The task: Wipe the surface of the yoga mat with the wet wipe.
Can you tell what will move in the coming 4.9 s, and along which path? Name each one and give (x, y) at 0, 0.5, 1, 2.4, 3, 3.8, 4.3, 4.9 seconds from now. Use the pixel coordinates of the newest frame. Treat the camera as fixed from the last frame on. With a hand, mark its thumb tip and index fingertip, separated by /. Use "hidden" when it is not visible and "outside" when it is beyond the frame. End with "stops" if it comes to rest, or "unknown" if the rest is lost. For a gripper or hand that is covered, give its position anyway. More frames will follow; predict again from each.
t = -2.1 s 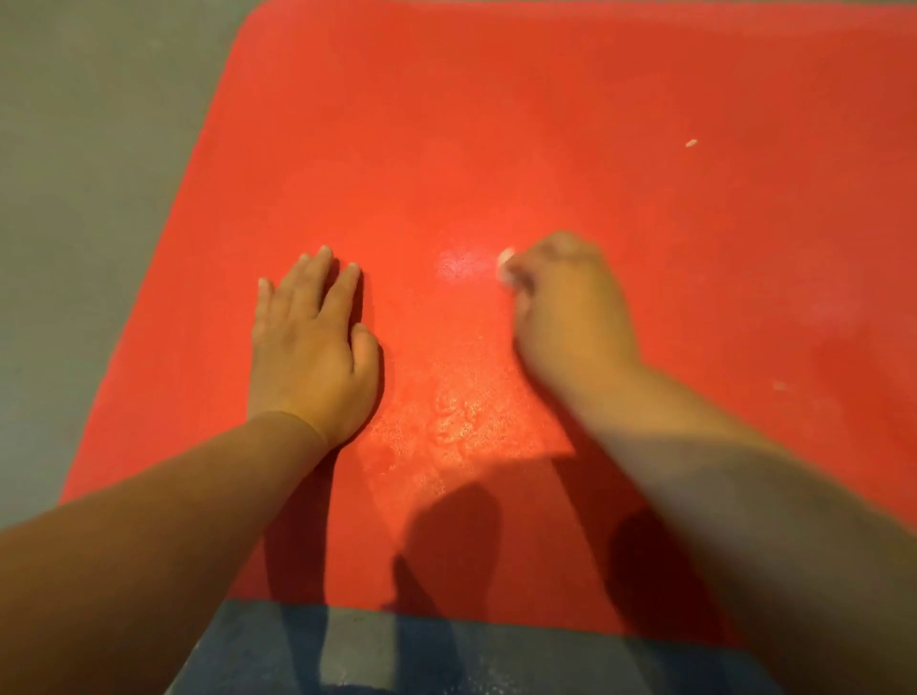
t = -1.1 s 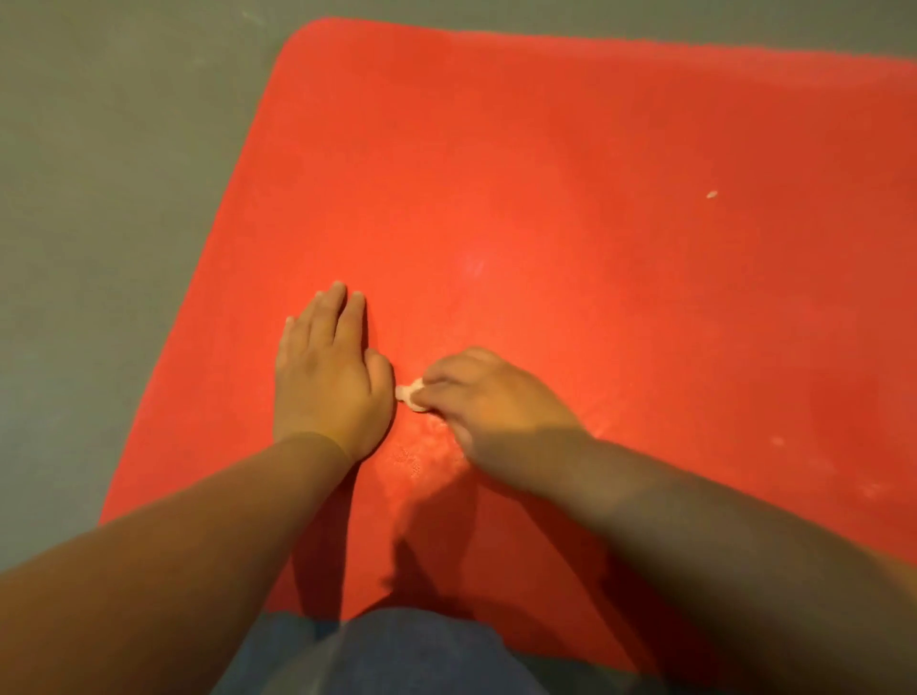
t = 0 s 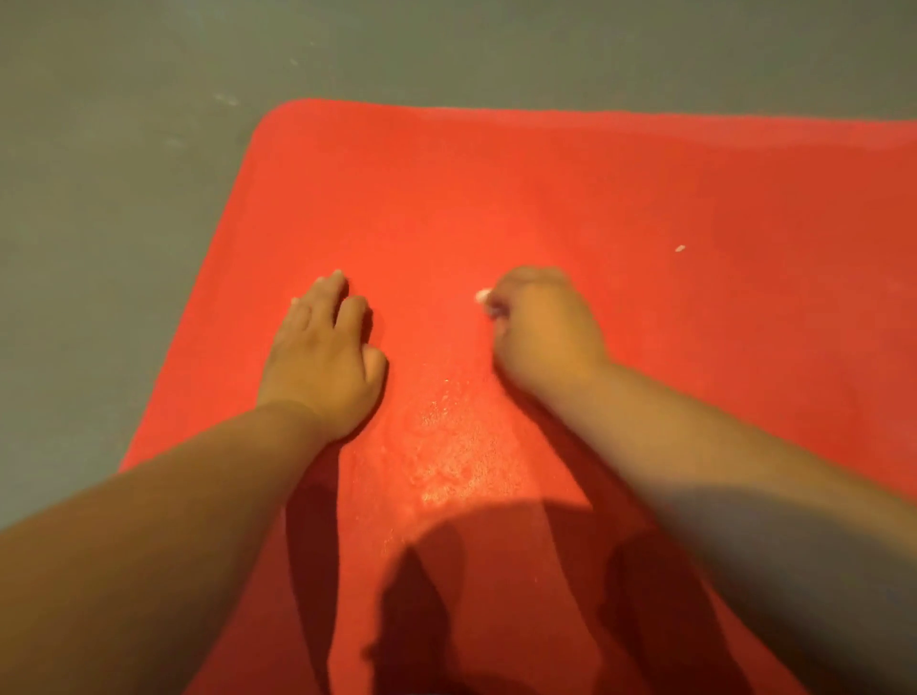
crumpled white wet wipe: (486, 298) (421, 334) (411, 359) (499, 231) (577, 174) (532, 231) (480, 296) (483, 275)
left hand: (362, 348)/(354, 315) (370, 328)/(361, 272) (368, 325)/(362, 278) (381, 249)/(373, 209) (376, 216)/(370, 214) (365, 223)/(368, 202) (392, 207)/(387, 195) (482, 298)/(485, 296)
right hand: (513, 311)/(488, 300) (433, 335)/(413, 325) (426, 360)/(407, 357) (522, 225)/(498, 220) (594, 168)/(586, 163) (517, 218)/(537, 218) (552, 272)/(553, 254) (564, 300)/(559, 272)

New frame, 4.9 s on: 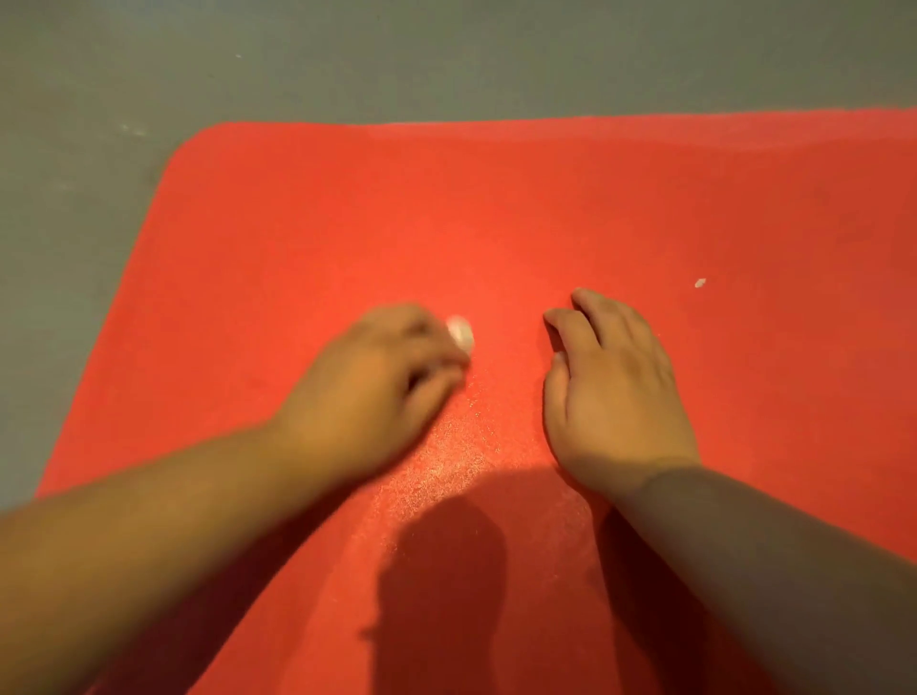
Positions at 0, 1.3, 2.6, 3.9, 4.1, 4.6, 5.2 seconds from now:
crumpled white wet wipe: (458, 337) (473, 358) (529, 217) (561, 142) (405, 178) (425, 165) (424, 155)
left hand: (460, 370)/(463, 363) (343, 320)/(341, 277) (327, 299)/(314, 263) (311, 246)/(303, 201) stops
right hand: (563, 364)/(553, 323) (504, 381)/(484, 315) (544, 236)/(524, 227) (579, 150)/(574, 153) (429, 199)/(411, 199) (428, 158)/(426, 150) (416, 158)/(419, 152)

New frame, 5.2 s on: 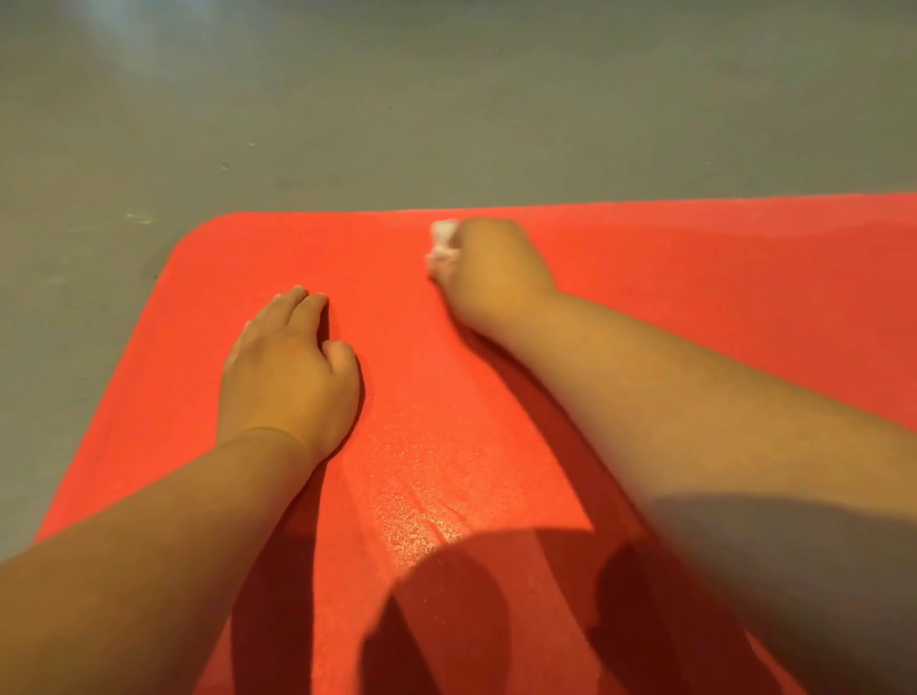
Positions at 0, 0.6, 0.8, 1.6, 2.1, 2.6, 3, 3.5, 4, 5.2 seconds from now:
crumpled white wet wipe: (443, 244) (494, 194) (424, 202) (491, 182) (441, 193) (547, 210) (627, 195) (690, 221) (687, 241) outside
left hand: (329, 342)/(316, 296) (329, 344)/(318, 295) (328, 342)/(317, 293) (333, 340)/(321, 291) (352, 345)/(366, 288) (497, 315)/(478, 268) (496, 310)/(494, 263) (496, 311)/(493, 268) (498, 311)/(493, 271) outside
right hand: (436, 248)/(437, 240) (493, 196)/(498, 206) (435, 214)/(428, 216) (499, 193)/(497, 191) (463, 203)/(462, 209) (571, 223)/(562, 226) (632, 212)/(624, 218) (705, 239)/(689, 236) (699, 258)/(686, 260) outside

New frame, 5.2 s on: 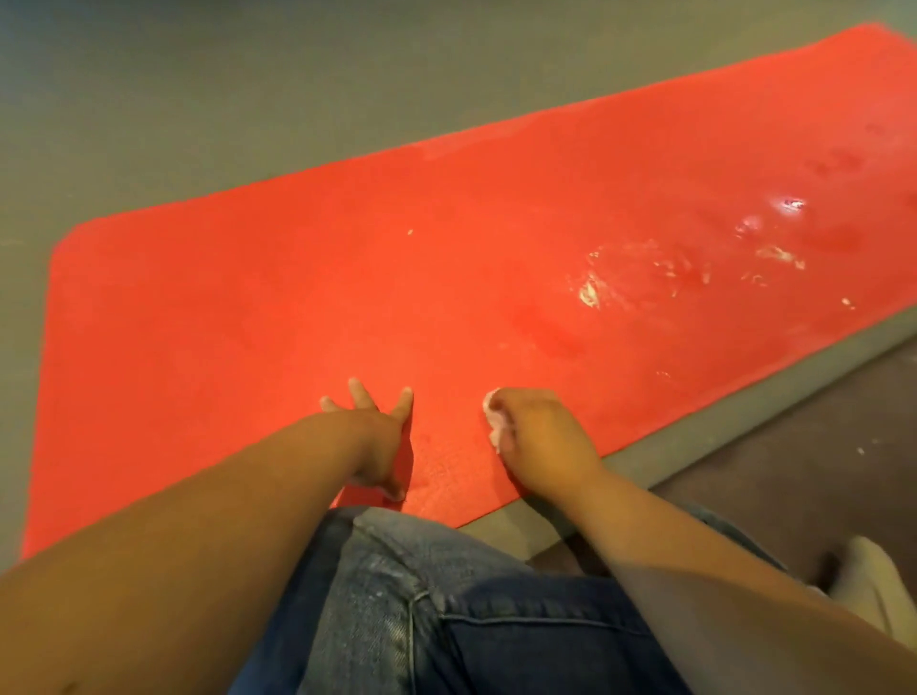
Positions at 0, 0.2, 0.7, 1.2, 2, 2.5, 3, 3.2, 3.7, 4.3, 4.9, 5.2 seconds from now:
crumpled white wet wipe: (496, 420) (523, 419) (588, 405) (581, 420) (509, 442) (642, 402) (534, 444) (540, 475) (493, 463) (529, 516) (507, 401) (579, 446)
left hand: (408, 495)/(408, 380) (406, 494)/(409, 376) (424, 507)/(430, 397) (414, 500)/(433, 395) (402, 474)/(396, 373) (400, 475)/(394, 375) (435, 477)/(468, 379) (534, 477)/(568, 445) (485, 472)/(482, 469) (501, 519)/(515, 506) (496, 407)/(497, 410) (577, 451)/(564, 455)
right hand: (503, 428)/(492, 412) (537, 426)/(525, 413) (608, 411)/(597, 404) (597, 425)/(582, 418) (527, 447)/(508, 445) (660, 405)/(643, 397) (543, 427)/(526, 418) (611, 394)/(595, 386) (608, 410)/(593, 406) (607, 414)/(592, 413) (608, 416)/(590, 415) (622, 410)/(600, 409)

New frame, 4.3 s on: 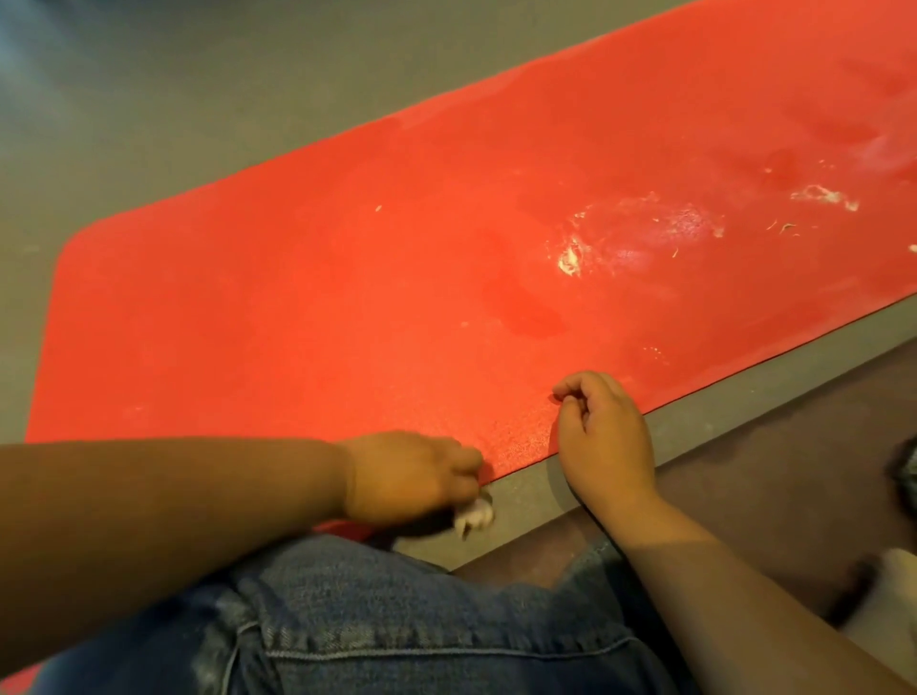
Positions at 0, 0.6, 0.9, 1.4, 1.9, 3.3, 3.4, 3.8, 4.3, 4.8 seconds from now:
crumpled white wet wipe: (473, 513) (459, 385) (534, 434) (566, 461) (597, 433) (540, 435) (601, 392) (461, 454) (435, 427) (400, 400)
left hand: (439, 515)/(459, 502) (446, 391)/(448, 395) (531, 440)/(517, 445) (555, 467)/(549, 464) (589, 441)/(576, 441) (435, 432)/(432, 337) (417, 458)/(418, 352) (377, 443)/(364, 336) (336, 373)/(318, 326) (298, 353)/(286, 319)
right hand: (574, 398)/(555, 397) (574, 400)/(552, 399) (589, 393)/(564, 392) (680, 379)/(656, 363) (693, 377)/(671, 355) (541, 430)/(533, 419) (600, 391)/(596, 378) (481, 462)/(459, 455) (460, 431)/(430, 426) (420, 404)/(407, 400)

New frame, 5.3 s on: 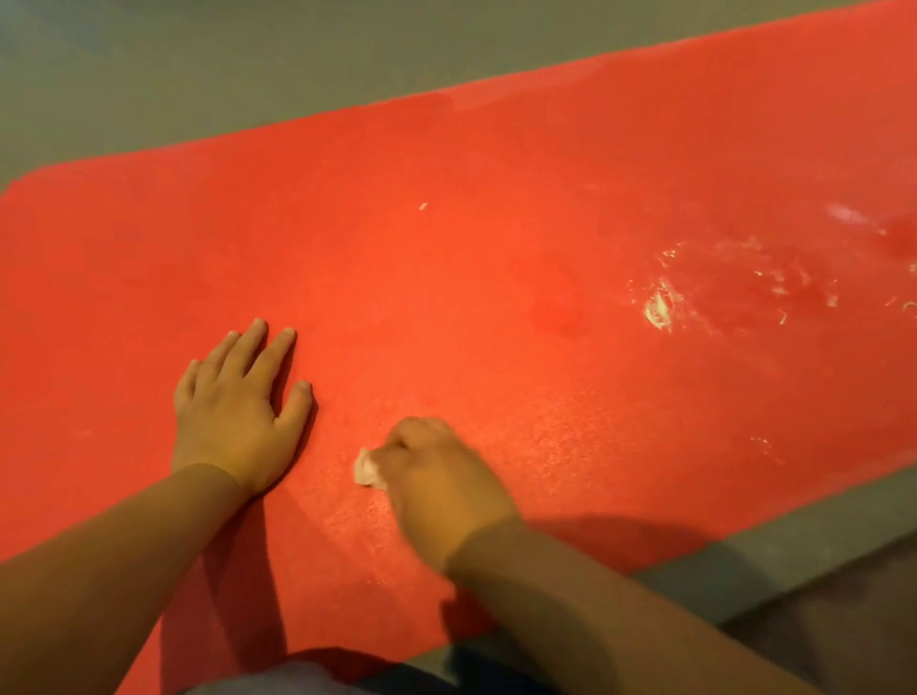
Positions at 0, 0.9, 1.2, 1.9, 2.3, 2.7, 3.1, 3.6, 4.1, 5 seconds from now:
crumpled white wet wipe: (368, 469) (489, 317) (411, 335) (520, 264) (390, 298) (270, 368) (428, 314) (531, 303) (515, 265) (479, 257)
left hand: (304, 383)/(285, 333) (300, 381)/(286, 330) (286, 380)/(281, 332) (218, 379)/(212, 336) (216, 379)/(212, 330) (214, 377)/(212, 328) (240, 381)/(259, 334) (276, 360)/(259, 344) (282, 356)/(262, 306) (283, 352)/(264, 303)
right hand: (398, 489)/(366, 477) (510, 331)/(489, 318) (426, 338)/(414, 335) (538, 266)/(524, 255) (404, 300)/(389, 299) (288, 365)/(270, 359) (441, 326)/(429, 322) (549, 324)/(529, 312) (533, 287)/(508, 268) (483, 261)/(486, 267)

